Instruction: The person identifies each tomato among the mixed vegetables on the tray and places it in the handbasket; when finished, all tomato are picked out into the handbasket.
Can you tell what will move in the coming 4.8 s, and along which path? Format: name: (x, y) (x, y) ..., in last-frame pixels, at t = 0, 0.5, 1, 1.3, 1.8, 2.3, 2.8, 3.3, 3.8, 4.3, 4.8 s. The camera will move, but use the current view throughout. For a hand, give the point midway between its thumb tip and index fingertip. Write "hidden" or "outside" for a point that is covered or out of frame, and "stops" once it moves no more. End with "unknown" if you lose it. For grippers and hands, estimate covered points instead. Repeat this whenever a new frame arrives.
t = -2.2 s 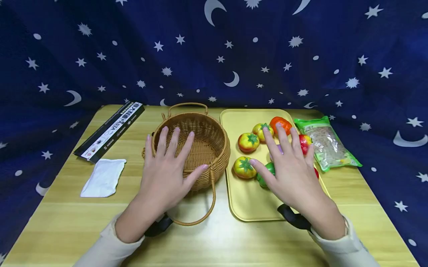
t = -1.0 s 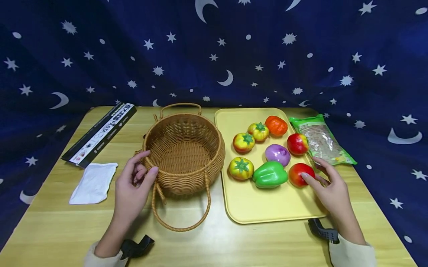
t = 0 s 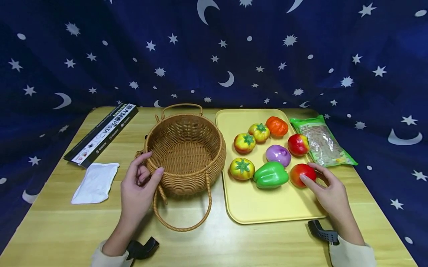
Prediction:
red toy tomato: (302, 176) (308, 171) (310, 155) (291, 151) (262, 139) (232, 126) (205, 119) (183, 114) (174, 125) (173, 142) (173, 150)
right hand: (313, 170) (319, 167) (320, 152) (301, 148) (269, 135) (235, 121) (205, 114) (180, 108) (171, 120) (169, 141) (169, 148)

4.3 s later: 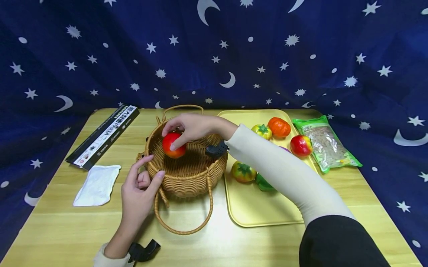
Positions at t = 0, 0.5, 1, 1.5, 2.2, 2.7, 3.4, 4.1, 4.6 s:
red toy tomato: (174, 145) (174, 152) (175, 154) (181, 152) stops
right hand: (170, 143) (170, 150) (170, 150) (171, 140) (280, 128) (314, 137) (316, 143) (313, 144) (313, 145)

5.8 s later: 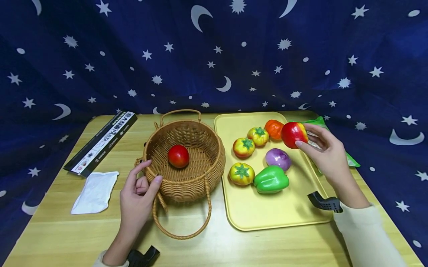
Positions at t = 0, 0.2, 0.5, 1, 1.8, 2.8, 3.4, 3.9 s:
red and yellow toy tomato: (294, 135) (288, 131) (278, 128) (250, 120) (201, 116) (164, 149) (168, 171) (200, 166)
right hand: (308, 134) (302, 129) (291, 126) (262, 116) (208, 111) (163, 146) (163, 162) (178, 144)

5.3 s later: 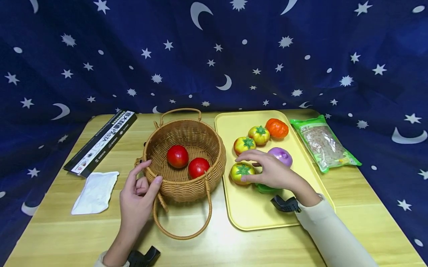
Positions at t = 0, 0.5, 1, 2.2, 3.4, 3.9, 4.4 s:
yellow-red toy tomato with green leaves: (242, 174) (242, 176) (243, 174) (217, 129) (166, 163) (176, 177) (176, 177)
right hand: (243, 173) (244, 177) (246, 174) (219, 124) (163, 160) (171, 145) (235, 122)

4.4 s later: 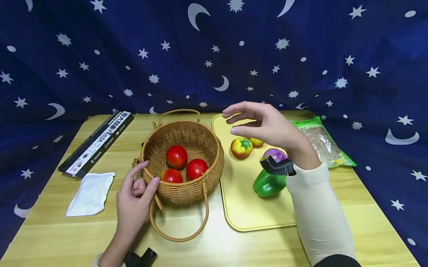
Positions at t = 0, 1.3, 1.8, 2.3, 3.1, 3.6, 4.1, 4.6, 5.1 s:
yellow-red toy tomato with green leaves: (241, 148) (240, 150) (240, 151) (240, 150) (241, 141) (238, 134) (225, 127) (204, 129) (186, 137)
right hand: (232, 123) (242, 147) (241, 150) (242, 149) (247, 138) (245, 130) (230, 123) (206, 126) (184, 135)

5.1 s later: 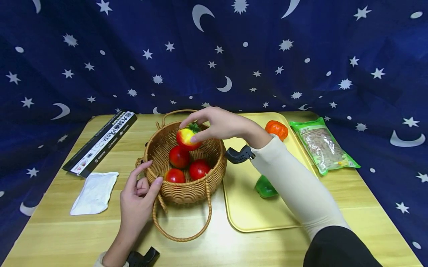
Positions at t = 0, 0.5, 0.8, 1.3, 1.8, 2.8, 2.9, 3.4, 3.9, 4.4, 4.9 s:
yellow-red toy tomato with green leaves: (189, 137) (172, 150) (166, 154) (161, 161) stops
yellow-red toy tomato with green leaves: (261, 138) (261, 138) (261, 138) (261, 138) (261, 138) (261, 138) (261, 138) (259, 136) (258, 136) (260, 132) (257, 126)
right hand: (188, 135) (169, 147) (164, 151) (177, 131) (233, 126) (270, 127) (271, 129) (266, 135) (267, 137) (270, 132) (268, 127)

